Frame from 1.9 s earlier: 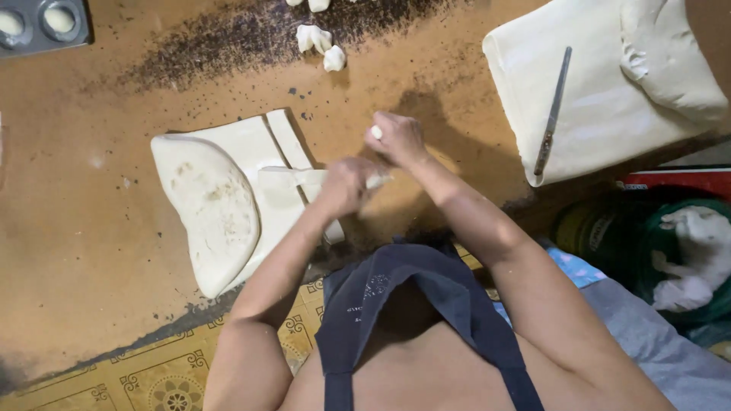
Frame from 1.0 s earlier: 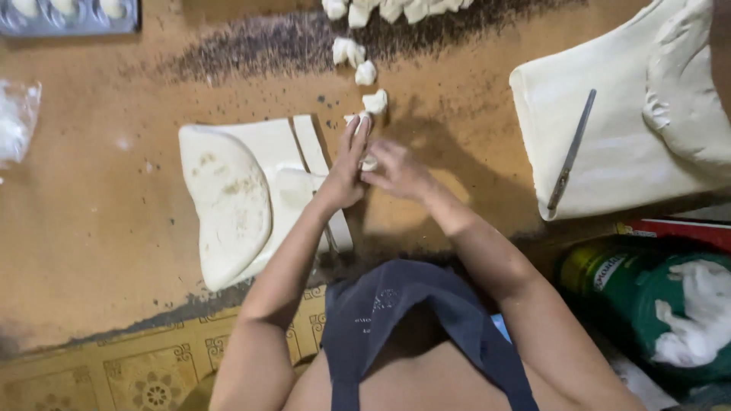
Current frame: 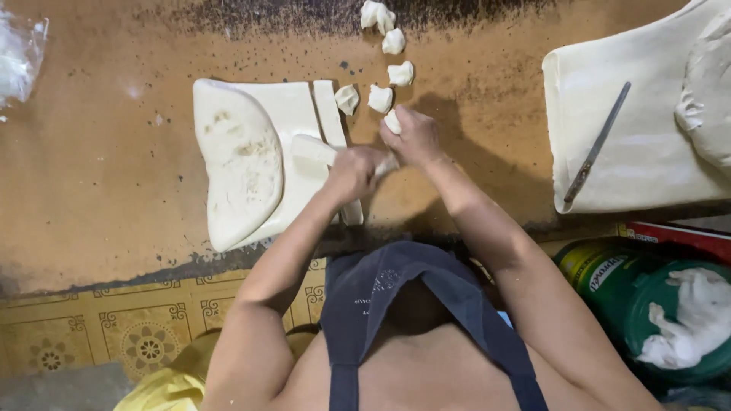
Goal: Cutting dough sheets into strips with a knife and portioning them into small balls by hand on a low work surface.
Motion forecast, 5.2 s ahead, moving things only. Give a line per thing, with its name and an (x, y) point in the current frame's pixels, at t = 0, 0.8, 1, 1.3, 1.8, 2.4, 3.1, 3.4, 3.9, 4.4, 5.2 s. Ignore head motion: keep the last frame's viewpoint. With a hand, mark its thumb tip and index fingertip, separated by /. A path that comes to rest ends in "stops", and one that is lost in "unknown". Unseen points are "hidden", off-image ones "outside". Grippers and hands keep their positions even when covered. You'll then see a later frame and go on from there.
dough strip: (331, 156) (359, 120) (366, 125) (389, 166) (393, 120) (389, 114) (403, 159) (393, 110) (400, 131) hidden hidden
bunch of dough pieces: (380, 66) (380, 66) (380, 66) (380, 66) (380, 66) (380, 66) (380, 66) (380, 66) (380, 66) (378, 6) hidden
left hand: (389, 160)/(383, 166) (379, 151)/(383, 118) (364, 139)/(362, 89) (396, 159)/(389, 164) (387, 134)/(386, 131) (397, 130)/(399, 127) (406, 157)/(407, 157) (389, 133)/(397, 82) (417, 148)/(409, 128) (366, 31)/outside (349, 175)/(339, 148)
right hand: (379, 124)/(396, 118) (371, 138)/(379, 90) (363, 138)/(361, 114) (389, 126)/(404, 118) (375, 122)/(389, 108) (384, 119)/(387, 105) (399, 113)/(415, 106) (385, 119)/(387, 110) (390, 121)/(416, 89) (373, 50)/outside (308, 108)/(320, 88)

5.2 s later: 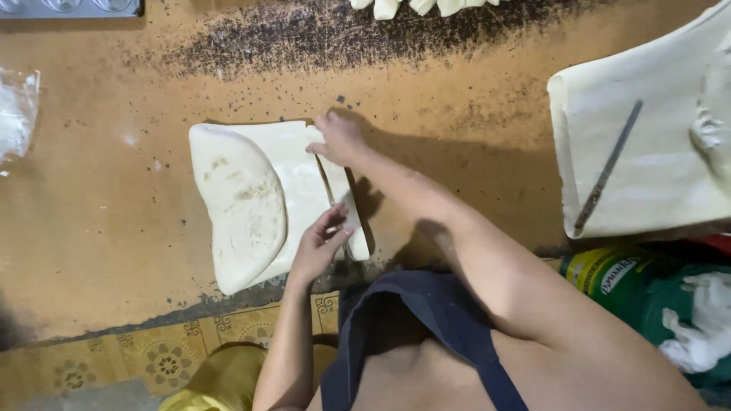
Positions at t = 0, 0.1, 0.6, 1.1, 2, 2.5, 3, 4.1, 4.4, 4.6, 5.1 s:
dough strip: (340, 188) (343, 208) (445, 198) (354, 202) (396, 157) (367, 191) (347, 185) (371, 161) (349, 203) (375, 189) (384, 197)
left hand: (355, 231)/(343, 201) (345, 228)/(322, 196) (373, 215)/(365, 203) (416, 201)/(418, 178) (410, 163)/(411, 116) (432, 207)/(437, 201) (404, 189)/(402, 188) (367, 171)/(370, 136) (406, 207)/(417, 203) (368, 194)/(372, 137) (398, 199)/(400, 183)
right hand: (308, 154)/(319, 132) (311, 180)/(320, 163) (495, 171)/(513, 162) (391, 192)/(403, 185) (400, 148)/(421, 108) (413, 155)/(429, 137) (396, 159)/(410, 158) (365, 174)/(362, 158) (393, 164)/(410, 145) (371, 183)/(375, 155) (395, 163)/(413, 138)

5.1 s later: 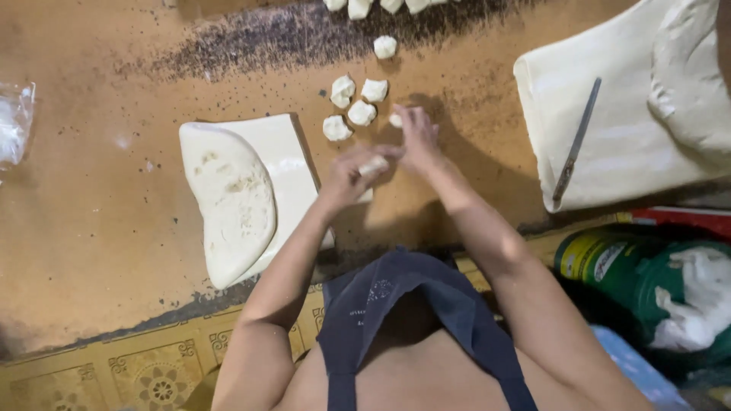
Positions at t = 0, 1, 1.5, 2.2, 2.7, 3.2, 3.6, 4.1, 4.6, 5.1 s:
table knife: (577, 140) (577, 140) (577, 140) (577, 140) (577, 140) (581, 132) (531, 131) (239, 168) (271, 246) (268, 166)
smaller dough sheet: (246, 196) (246, 196) (246, 196) (246, 196) (246, 196) (246, 196) (247, 177) (191, 200) (181, 227) (181, 227)
dough strip: (370, 169) (361, 123) (371, 145) hidden hidden hidden hidden hidden hidden hidden
bunch of dough pieces: (356, 107) (356, 107) (356, 107) (356, 107) outside hidden hidden hidden hidden hidden
left hand: (384, 169)/(384, 153) (378, 135)/(379, 120) (365, 154)/(369, 102) (349, 138)/(317, 107) (374, 1)/outside (323, 196)/(308, 181) (268, 193)/(264, 180) (124, 250)/(105, 249) (173, 267)/(148, 261) (163, 262)/(145, 261)
right hand: (380, 141)/(395, 116) (362, 133)/(363, 120) (367, 147)/(369, 117) (384, 135)/(403, 88) outside (568, 150)/(585, 146) (518, 156)/(518, 155) (249, 204)/(229, 171) (276, 280)/(262, 246) (270, 197)/(262, 172)

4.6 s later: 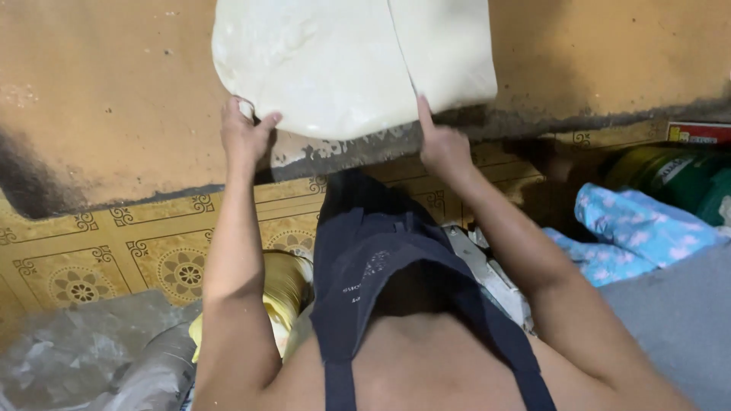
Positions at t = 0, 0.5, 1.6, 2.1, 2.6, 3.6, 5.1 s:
table knife: (418, 97) outside hidden (464, 145) (356, 42) stops
dough strip: hidden hidden (413, 37) (413, 37) (413, 37) outside outside
left hand: (279, 119)/(248, 106) (275, 108)/(249, 105) (275, 111)/(251, 97) (268, 108)/(235, 101) (383, 107)/(370, 107) outside outside
right hand: (429, 139)/(417, 93) (437, 22)/outside outside (483, 201)/(477, 158) (417, 113)/(410, 65) (668, 23)/(691, 21) outside

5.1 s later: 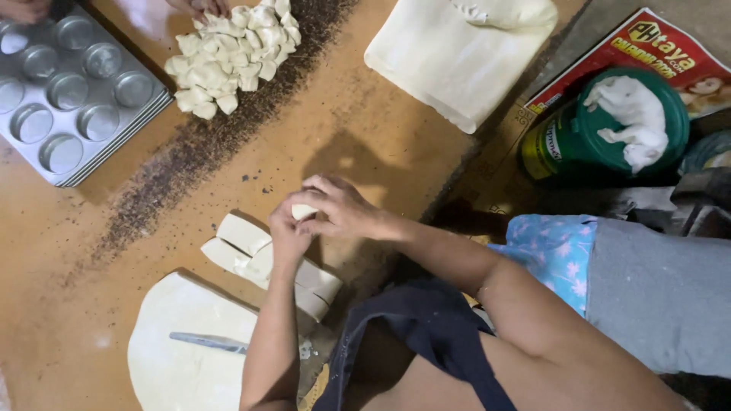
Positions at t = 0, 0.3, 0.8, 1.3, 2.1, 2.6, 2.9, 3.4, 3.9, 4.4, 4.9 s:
dough strip: (268, 253) (302, 236) (298, 240) (267, 251) (284, 250) (266, 254) (245, 260) (265, 259) (296, 217) (274, 215) (304, 239)
left hand: (319, 210)/(317, 202) (365, 225)/(354, 217) (356, 224)/(351, 234) (319, 213)/(315, 197) (343, 220)/(339, 230) (314, 216)/(311, 222) (301, 232)/(283, 202) (318, 228)/(320, 223) (308, 227)/(307, 228) (290, 224)/(269, 189) (310, 228)/(284, 191)
right hand: (301, 222)/(295, 195) (331, 204)/(337, 183) (334, 203)/(340, 197) (309, 210)/(304, 198) (316, 197)/(328, 189) (294, 213)/(296, 205) (297, 222)/(289, 190) (302, 209)/(304, 189) (283, 223)/(288, 213) (283, 223)/(268, 214) (299, 219)/(292, 191)

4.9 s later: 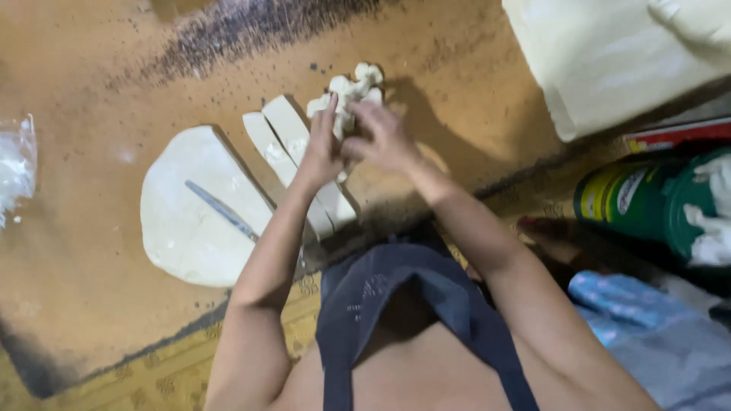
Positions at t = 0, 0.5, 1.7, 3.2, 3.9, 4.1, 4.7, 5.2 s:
dough strip: (343, 171) (378, 182) (356, 146) hidden hidden hidden hidden hidden
dough strip: (297, 139) (297, 139) (297, 139) (297, 139) (356, 148) (339, 128) (388, 141) (388, 141)
bunch of dough pieces: (348, 94) (348, 94) (348, 94) (349, 27) hidden hidden hidden hidden
left hand: (351, 161)/(345, 112) (372, 181)/(373, 170) (361, 154)/(364, 147) (335, 51)/(326, 21) (359, 141)/(346, 131) (307, 126)/(265, 117) (396, 185)/(396, 158) (353, 160)/(348, 141)
right hand: (346, 147)/(352, 116) (362, 136)/(378, 125) (338, 150)/(347, 135) (347, 31)/outside (351, 205)/(353, 169) (385, 187)/(395, 157) (476, 120)/(477, 130) (393, 214)/(406, 210)

